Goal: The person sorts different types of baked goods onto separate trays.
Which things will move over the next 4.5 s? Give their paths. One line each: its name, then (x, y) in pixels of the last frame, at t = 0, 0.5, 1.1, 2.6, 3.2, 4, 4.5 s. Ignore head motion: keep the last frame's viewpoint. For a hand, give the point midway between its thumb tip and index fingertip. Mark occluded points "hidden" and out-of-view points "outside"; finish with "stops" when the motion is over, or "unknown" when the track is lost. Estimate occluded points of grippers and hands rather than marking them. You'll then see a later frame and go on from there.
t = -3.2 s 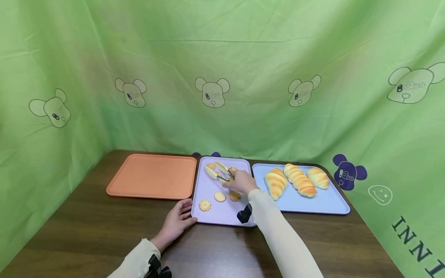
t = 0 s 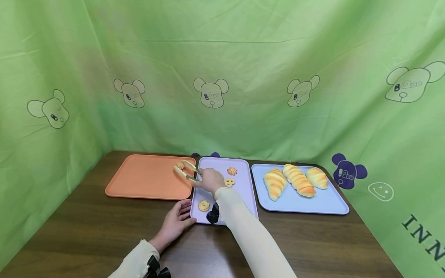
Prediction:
cream-tipped metal tongs: (188, 171) (186, 174) (187, 174) (205, 171) (219, 174) (237, 176) (238, 177)
right hand: (206, 178) (205, 181) (205, 180) (224, 176) (238, 179) (256, 182) (258, 183)

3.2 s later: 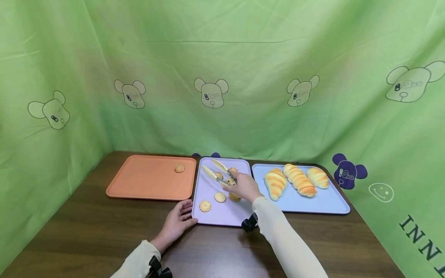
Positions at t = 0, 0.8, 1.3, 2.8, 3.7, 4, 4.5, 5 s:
cream-tipped metal tongs: (220, 174) (238, 176) (239, 177) (240, 177) (232, 174) (223, 174) (210, 176) (202, 177)
browned star-shaped cookie: (233, 171) (233, 171) (233, 171) (233, 170) (224, 165) (215, 167) (202, 169) (193, 173)
right hand: (239, 179) (257, 182) (258, 183) (259, 183) (250, 179) (242, 180) (229, 182) (221, 184)

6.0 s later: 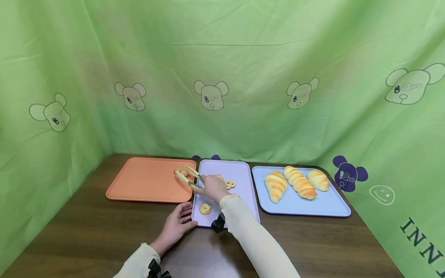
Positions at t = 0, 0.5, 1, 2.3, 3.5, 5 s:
cream-tipped metal tongs: (190, 177) (183, 181) (181, 183) (200, 176) (223, 180) (227, 183)
browned star-shaped cookie: (184, 173) (176, 178) (174, 180) stops
right hand: (209, 186) (203, 186) (202, 188) (218, 181) (243, 185) (247, 188)

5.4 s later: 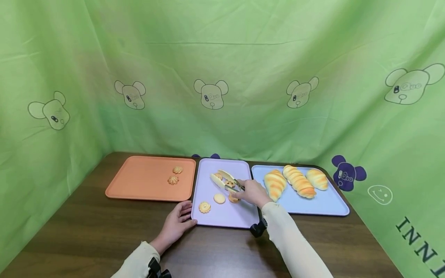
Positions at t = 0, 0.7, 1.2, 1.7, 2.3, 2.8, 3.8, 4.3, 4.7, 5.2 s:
cream-tipped metal tongs: (227, 182) (224, 179) (217, 179) (208, 177) (199, 176) (196, 175) (195, 175) (195, 174) (199, 175) (212, 179)
round ridged cookie: (218, 176) (216, 172) (209, 172) (199, 172) (190, 172) stops
right hand: (246, 187) (243, 184) (236, 184) (227, 183) (218, 182) (213, 183) (213, 183) (214, 180) (219, 182) (233, 185)

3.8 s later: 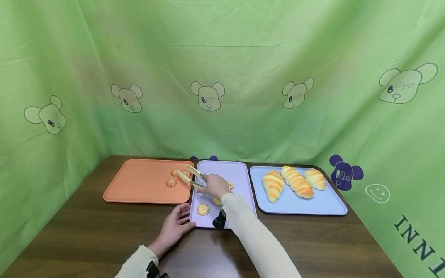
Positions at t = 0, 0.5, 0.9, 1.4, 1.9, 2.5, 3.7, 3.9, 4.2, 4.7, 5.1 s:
cream-tipped metal tongs: (193, 177) (193, 176) (197, 177) (210, 180) (223, 187) (234, 191) (241, 196) (241, 195) (239, 193) (234, 191) (226, 191)
pretzel-shaped cookie: (230, 186) (230, 186) (230, 186) (230, 186) (230, 186) (230, 186) (229, 186) (228, 185) (227, 183) (221, 181) (213, 182)
right hand: (211, 185) (212, 182) (217, 184) (231, 186) (244, 193) (257, 198) (263, 202) (263, 201) (262, 199) (255, 198) (247, 197)

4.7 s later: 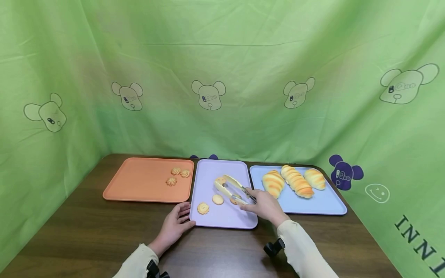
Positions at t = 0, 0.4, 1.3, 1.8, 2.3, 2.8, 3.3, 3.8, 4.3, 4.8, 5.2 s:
cream-tipped metal tongs: (234, 190) (226, 190) (205, 187) (198, 184) (196, 185) (196, 185) (199, 184) (213, 185) (228, 190) (241, 196) (245, 203)
pretzel-shaped cookie: (221, 180) (213, 181) (192, 181) (186, 179) (184, 179) stops
right hand: (255, 197) (247, 196) (226, 194) (219, 190) (217, 190) (217, 191) (221, 190) (234, 192) (250, 197) (264, 204) (268, 210)

